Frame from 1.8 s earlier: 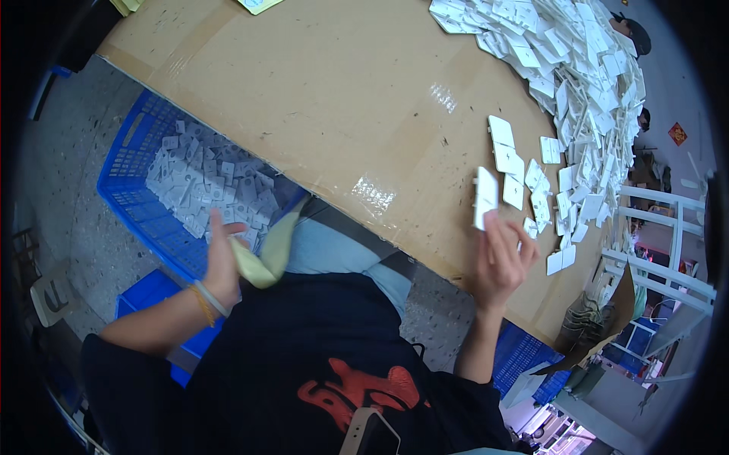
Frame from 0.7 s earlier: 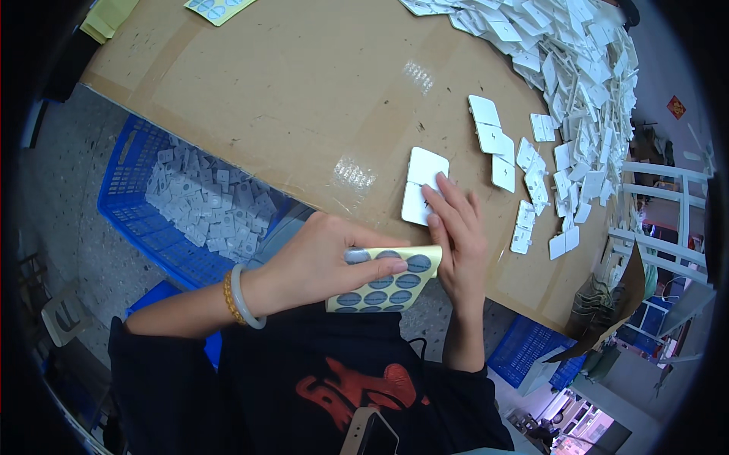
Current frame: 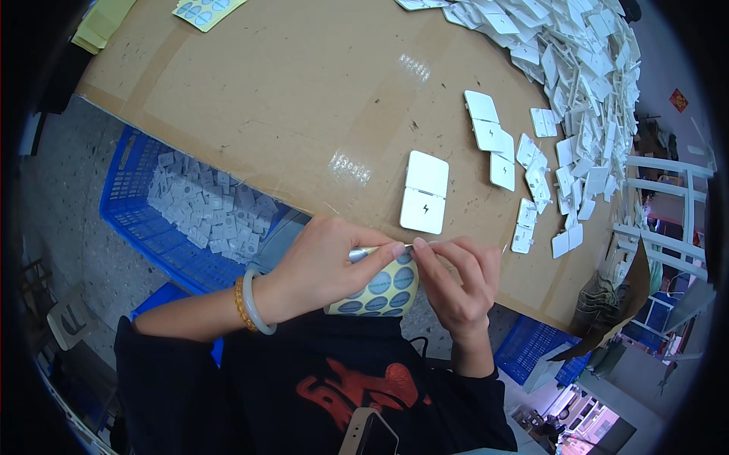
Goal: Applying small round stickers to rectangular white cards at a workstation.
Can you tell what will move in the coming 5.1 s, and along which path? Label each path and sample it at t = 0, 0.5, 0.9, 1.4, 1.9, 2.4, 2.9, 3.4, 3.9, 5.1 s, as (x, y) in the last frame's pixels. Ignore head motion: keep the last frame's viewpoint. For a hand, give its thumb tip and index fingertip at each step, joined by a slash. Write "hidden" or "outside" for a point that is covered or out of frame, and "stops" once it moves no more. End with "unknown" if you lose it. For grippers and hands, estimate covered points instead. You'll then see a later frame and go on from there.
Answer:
yellow sheet of round stickers: (376, 284) (359, 321) (359, 312) (357, 313) (358, 313) (355, 313) (182, 259) (358, 286) (372, 272) (344, 324)
white rectangular card: (425, 192) (423, 192) (391, 247) (389, 248) (389, 247) (388, 249) hidden hidden hidden hidden
white rectangular card: (502, 160) (502, 160) (502, 160) (502, 160) (502, 160) (502, 160) (448, 191) (444, 193) (444, 193) (399, 237)
round gray sticker: (408, 247) (414, 241) (419, 236) (394, 238) (393, 236) (392, 236) hidden hidden hidden hidden
round gray sticker: hidden hidden hidden hidden hidden hidden hidden hidden (403, 241) (422, 227)
left hand: (397, 253)/(392, 248) (392, 279)/(369, 291) (394, 262)/(383, 277) (389, 267)/(372, 281) (390, 268)/(374, 282) (382, 270)/(369, 278) (199, 242)/(182, 234) (394, 250)/(366, 249) (389, 237)/(396, 229) (393, 253)/(377, 279)
right hand: (424, 260)/(420, 245) (427, 213)/(455, 176) (431, 240)/(433, 227) (406, 230)/(408, 231) (405, 229)/(407, 230) (400, 220)/(403, 210) (439, 225)/(448, 197) (410, 260)/(416, 239) (421, 239)/(427, 226) (442, 227)/(439, 224)

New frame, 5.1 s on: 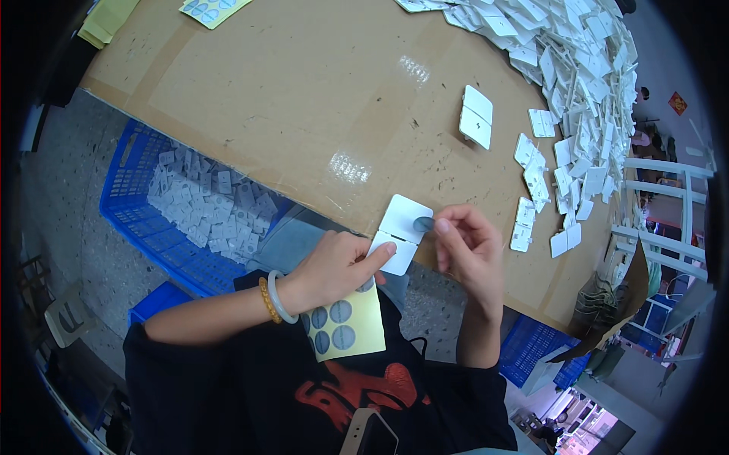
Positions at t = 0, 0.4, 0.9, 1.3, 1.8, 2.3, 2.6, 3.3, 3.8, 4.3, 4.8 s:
yellow sheet of round stickers: (344, 321) (344, 322) (345, 322) (329, 317) (245, 264) (394, 256) (389, 257) (371, 273) (328, 251) (327, 250) (323, 247)
white rectangular card: (400, 234) (399, 234) (399, 235) (384, 240) hidden hidden hidden hidden hidden hidden hidden
white rectangular card: (476, 116) (476, 116) (476, 116) (476, 116) (410, 178) (417, 185) (417, 185) (412, 197) (395, 237) stops
round gray sticker: (423, 224) (409, 221) (408, 220) (402, 229) hidden hidden hidden hidden hidden hidden hidden
round gray sticker: hidden hidden hidden hidden hidden (407, 232) (404, 227) (460, 200) (407, 225) stops
left hand: (394, 250)/(378, 276) (396, 249)/(366, 280) (397, 250)/(366, 281) (356, 243)/(349, 267) (214, 196)/(229, 214) (393, 222)/(393, 224) (390, 221)/(394, 215) (385, 244)/(412, 221) (367, 270)/(395, 261) (367, 271)/(396, 261) (359, 270)/(387, 263)
right hand: (442, 224)/(439, 221) (421, 209)/(415, 213) (417, 213)/(417, 210) (433, 184)/(442, 174) (398, 223)/(412, 182) (423, 240)/(435, 220) (420, 232)/(424, 216) (477, 199)/(469, 196) (421, 217)/(416, 216) (420, 218)/(416, 216) (408, 214)/(416, 207)

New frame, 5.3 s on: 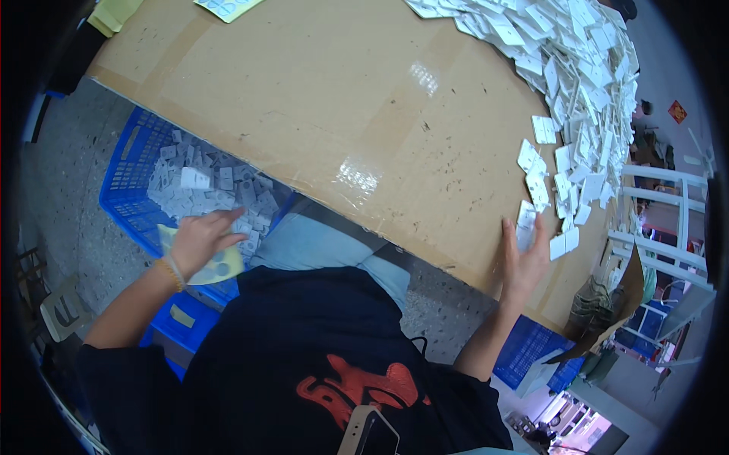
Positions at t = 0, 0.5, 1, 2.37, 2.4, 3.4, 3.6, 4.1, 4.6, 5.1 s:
yellow sheet of round stickers: (207, 257) (376, 269) (415, 233) (379, 274) (379, 273) hidden hidden hidden (327, 293) (209, 256)
white rectangular card: (525, 225) (439, 208) (421, 200) (421, 200) (421, 200) (410, 225) (410, 225) (410, 227) (413, 225) (239, 194)
round gray sticker: hidden hidden hidden (409, 243) (412, 245) (421, 215) (420, 214) (420, 214) (420, 212) hidden
left hand: (242, 234)/(244, 213) (401, 195)/(402, 207) (421, 228)/(430, 188) (398, 230)/(396, 228) (396, 227)/(396, 225) (378, 256)/(404, 244) (377, 256)/(404, 244) (377, 257)/(405, 244) (380, 255)/(404, 244) (230, 234)/(239, 212)
right hand: (516, 221)/(532, 212) (447, 173)/(447, 163) (445, 240)/(439, 235) (427, 260)/(425, 241) (428, 266)/(427, 247) (433, 206)/(429, 207) (431, 207)/(428, 207) (431, 208)/(428, 208) (431, 197)/(446, 190) (528, 195)/(537, 190)

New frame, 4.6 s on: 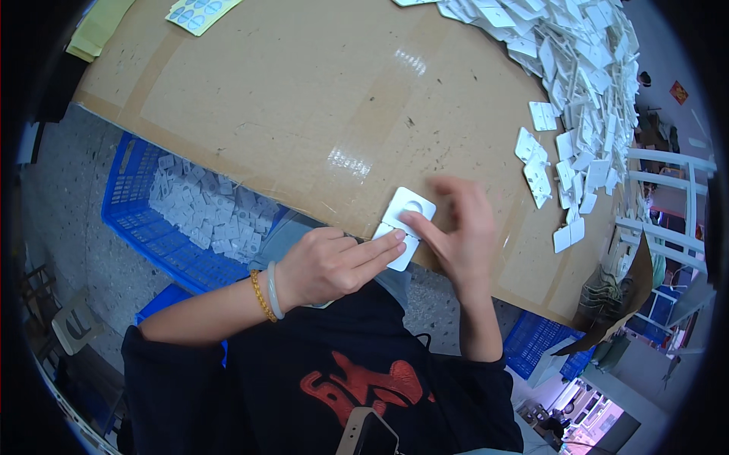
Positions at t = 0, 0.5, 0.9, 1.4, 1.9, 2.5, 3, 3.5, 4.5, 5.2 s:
yellow sheet of round stickers: (319, 300) (203, 268) (328, 278) (399, 269) (389, 271) (341, 295) (340, 296) (340, 297) (344, 292) (415, 256)
white rectangular card: (403, 227) (227, 205) hidden hidden hidden hidden hidden hidden hidden hidden
white rectangular card: (538, 183) (538, 191) (439, 201) (433, 209) (433, 209) (406, 230) (404, 230) (404, 231) hidden hidden
white rectangular card: (530, 148) (530, 148) (530, 148) (530, 148) (530, 148) (530, 148) (530, 148) (530, 148) (452, 181) (446, 182)
round gray sticker: hidden hidden hidden (421, 242) (427, 281) (419, 219) (416, 220) (415, 218) hidden hidden
left hand: (372, 259)/(396, 247) (222, 244)/(228, 223) (355, 211)/(370, 192) (433, 211)/(450, 186) (417, 208)/(426, 175) (368, 261)/(404, 252) (368, 263)/(402, 254) (368, 262)/(402, 254) (374, 221)/(379, 203) (421, 222)/(427, 221)
right hand: (423, 196)/(438, 188) (530, 186)/(539, 180) (458, 178)/(455, 199) (433, 243)/(438, 228) (437, 281)/(447, 276) (432, 209)/(426, 209) (428, 209)/(424, 210) (425, 212)/(423, 207) (472, 191)/(470, 205) (443, 231)/(446, 219)

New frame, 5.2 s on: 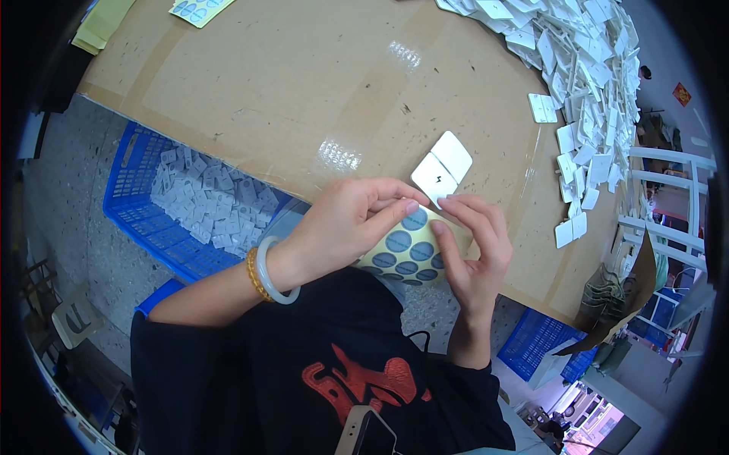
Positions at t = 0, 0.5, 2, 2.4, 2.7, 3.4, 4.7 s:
yellow sheet of round stickers: (410, 245) (400, 248) (290, 232) (290, 227) (291, 226) (291, 224) (252, 214)
white rectangular card: (442, 168) (442, 168) (400, 224) (396, 225) (396, 224) (400, 224) hidden
round gray sticker: (413, 218) (418, 219) (470, 171) (415, 213) (412, 212) (412, 210) hidden
left hand: (416, 208)/(423, 209) (418, 207)/(420, 206) (373, 263)/(398, 256) (374, 257)/(394, 252) (374, 258)/(396, 251) (374, 257)/(394, 251) (374, 204)/(374, 182)
right hand: (440, 219)/(442, 206) (432, 224)/(437, 212) (469, 196)/(489, 176) (428, 206)/(425, 204) (424, 203)/(420, 204) (416, 207)/(424, 198) (505, 128)/(531, 95)

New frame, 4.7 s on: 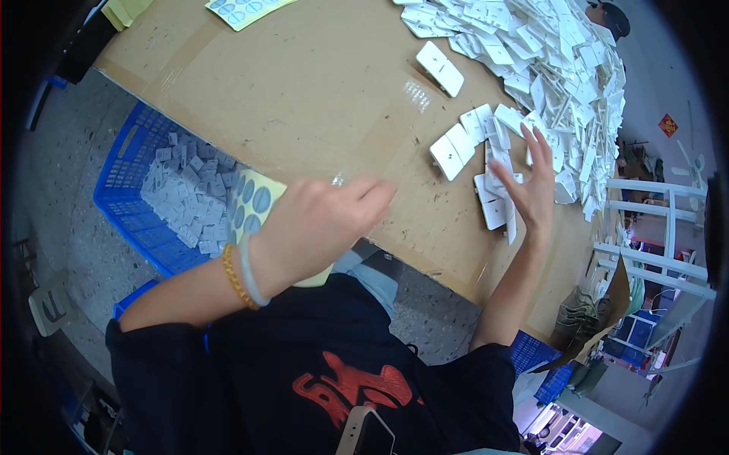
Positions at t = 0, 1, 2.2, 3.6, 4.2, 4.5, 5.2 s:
yellow sheet of round stickers: (268, 222) (294, 249) (291, 244) (281, 167) (284, 188) (282, 196) (286, 314)
white rectangular card: (452, 151) (399, 211) stops
white rectangular card: (440, 69) (440, 69) (440, 69) (383, 127) (395, 148) stops
white rectangular card: hidden hidden (495, 124) (448, 140) (432, 143) stops
white rectangular card: hidden hidden hidden (505, 114) (518, 125) (481, 147) (483, 149)
left hand: (380, 220)/(382, 201) (394, 255)/(403, 209) (389, 254)/(389, 191) (371, 140)/(328, 109) (379, 174)/(363, 126) (378, 173)/(364, 118) (377, 289)/(346, 280)
right hand: (493, 159)/(517, 131) (508, 192)/(533, 175) (493, 212)/(486, 213) (462, 112)/(455, 112) (509, 142)/(515, 122) (482, 118)/(497, 120) (540, 201)/(534, 180)

